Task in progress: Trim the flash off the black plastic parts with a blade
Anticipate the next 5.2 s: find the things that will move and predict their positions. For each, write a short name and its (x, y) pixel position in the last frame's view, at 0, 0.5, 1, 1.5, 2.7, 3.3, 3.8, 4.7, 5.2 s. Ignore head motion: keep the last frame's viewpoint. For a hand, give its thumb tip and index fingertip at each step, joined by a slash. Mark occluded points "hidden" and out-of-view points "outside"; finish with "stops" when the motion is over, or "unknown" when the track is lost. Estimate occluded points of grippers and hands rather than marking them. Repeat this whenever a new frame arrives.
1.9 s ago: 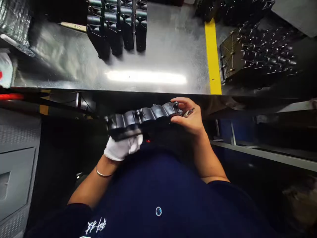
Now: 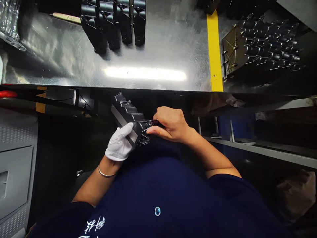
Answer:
black scalloped plastic part: (130, 120) (129, 123) (134, 129) (134, 129) (130, 119) (132, 120) (132, 119) (111, 118) (106, 118)
slim metal trimming knife: (163, 122) (165, 122) (170, 113) (170, 111) (160, 120) (164, 121) (166, 121) (164, 125) (164, 129)
left hand: (133, 123)/(134, 119) (132, 123)/(135, 113) (127, 122)/(130, 113) (126, 122)/(130, 115) (127, 119)/(129, 110) (128, 117)/(129, 110) (131, 118)/(134, 108) (134, 127)/(124, 110) (134, 129)/(121, 110)
right hand: (145, 133)/(155, 125) (146, 129)/(158, 125) (150, 117)/(157, 121) (149, 118)/(159, 121) (151, 115)/(149, 120) (154, 120)/(152, 124) (155, 120)/(152, 125) (155, 121)/(151, 128) (152, 128)/(154, 136)

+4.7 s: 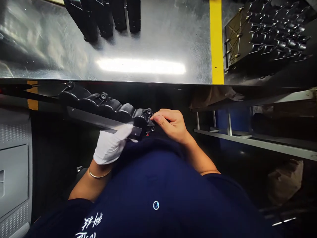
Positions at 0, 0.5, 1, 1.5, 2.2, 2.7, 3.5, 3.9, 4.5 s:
black scalloped plastic part: (106, 114) (101, 114) (109, 114) (110, 114) (111, 114) (110, 111) (125, 118) (122, 118) (120, 115)
slim metal trimming knife: (163, 121) (163, 125) (167, 116) (167, 110) (162, 120) (160, 126) (169, 115) (175, 117) (176, 125)
left hand: (132, 123)/(120, 105) (132, 125)/(117, 105) (134, 121)/(129, 112) unknown
right hand: (154, 117)/(150, 124) (151, 123)/(153, 132) (154, 111)/(153, 112) (158, 107)/(153, 112) (147, 118)/(152, 120) (148, 121)/(156, 124) (157, 113)/(156, 119) (155, 118)/(160, 123) (159, 136)/(165, 137)

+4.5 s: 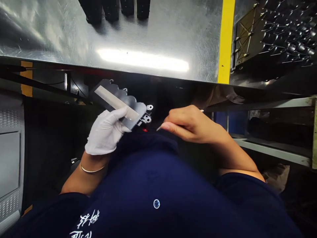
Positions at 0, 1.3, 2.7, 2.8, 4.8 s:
black scalloped plastic part: (121, 106) (137, 116) (144, 131) (144, 131) (136, 121)
slim metal trimming knife: (179, 120) (179, 110) (172, 116) (172, 117) (162, 117)
left hand: (130, 108)/(132, 103) (139, 115)/(140, 119) (139, 115)/(133, 124) (140, 116)/(134, 125) unknown
right hand: (162, 130)/(167, 132) (152, 136)/(170, 124) (160, 113)/(155, 112) (159, 114)/(154, 114) (146, 114)/(142, 109)

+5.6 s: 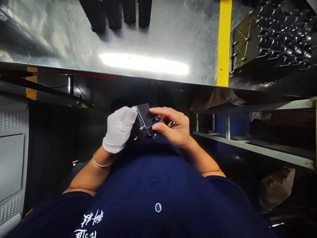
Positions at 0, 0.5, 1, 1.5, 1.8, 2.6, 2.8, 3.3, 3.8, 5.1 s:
black scalloped plastic part: (144, 122) (143, 116) (141, 121) (143, 132) (144, 133) (147, 136) (147, 137) (147, 142) (149, 153) (144, 133)
slim metal trimming knife: (169, 123) (171, 120) (169, 114) (169, 114) (168, 118) (170, 122) (171, 120) (174, 128) (174, 111) (165, 125)
left hand: (138, 106)/(133, 122) (134, 105)/(130, 122) (135, 101)/(136, 117) (144, 111)/(129, 131) (143, 112)/(130, 131) (145, 116)/(134, 132) (146, 118)/(136, 133) (148, 122)/(133, 135) (154, 136)/(139, 145) (144, 114)/(128, 129)
right hand: (151, 127)/(148, 114) (152, 120)/(152, 115) (162, 113)/(154, 115) (161, 114)/(150, 109) (162, 116)/(148, 110) (160, 124)/(150, 121) (160, 119)/(151, 118) (159, 130)/(156, 129) (158, 112)/(157, 111) (155, 122)/(155, 129)

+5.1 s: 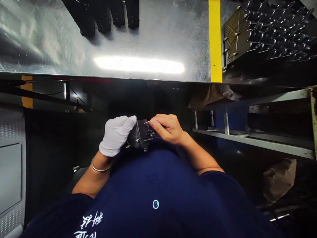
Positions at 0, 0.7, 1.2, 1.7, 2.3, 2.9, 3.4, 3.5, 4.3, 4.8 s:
black scalloped plastic part: (140, 134) (140, 135) (141, 136) (141, 132) (140, 131) (140, 133) (141, 125) stops
slim metal trimming knife: (161, 125) (160, 127) (162, 128) (163, 125) (169, 128) (162, 129) (166, 119) (166, 118) (166, 118) (167, 112)
left hand: (139, 115)/(123, 132) (139, 117)/(125, 133) (140, 116)/(125, 133) (138, 112)/(124, 130) (137, 112)/(121, 130) (136, 112)/(123, 130) (137, 112)/(129, 126) (137, 112)/(130, 126) (137, 110)/(131, 127) (138, 107)/(143, 120)
right hand: (150, 122)/(151, 130) (151, 127)/(155, 135) (152, 130)/(159, 138) (154, 124)/(154, 132) (161, 130)/(159, 136) (146, 144)/(158, 134) (147, 130)/(157, 120) (147, 130)/(157, 118) (148, 127)/(159, 121) (160, 113)/(158, 116)

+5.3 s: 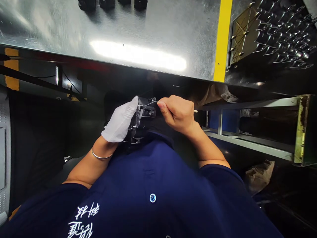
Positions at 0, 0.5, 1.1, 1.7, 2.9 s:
slim metal trimming knife: (171, 106) (173, 114) (171, 112) (170, 112) (168, 116)
left hand: (141, 95)/(144, 112) (140, 98)/(141, 114) (137, 98)/(137, 114) (134, 98)/(132, 114) (134, 98)/(132, 114)
right hand: (159, 104)/(159, 107) (162, 113)/(158, 119) (158, 112)/(158, 119) (158, 114)/(158, 119) (153, 133)/(160, 121)

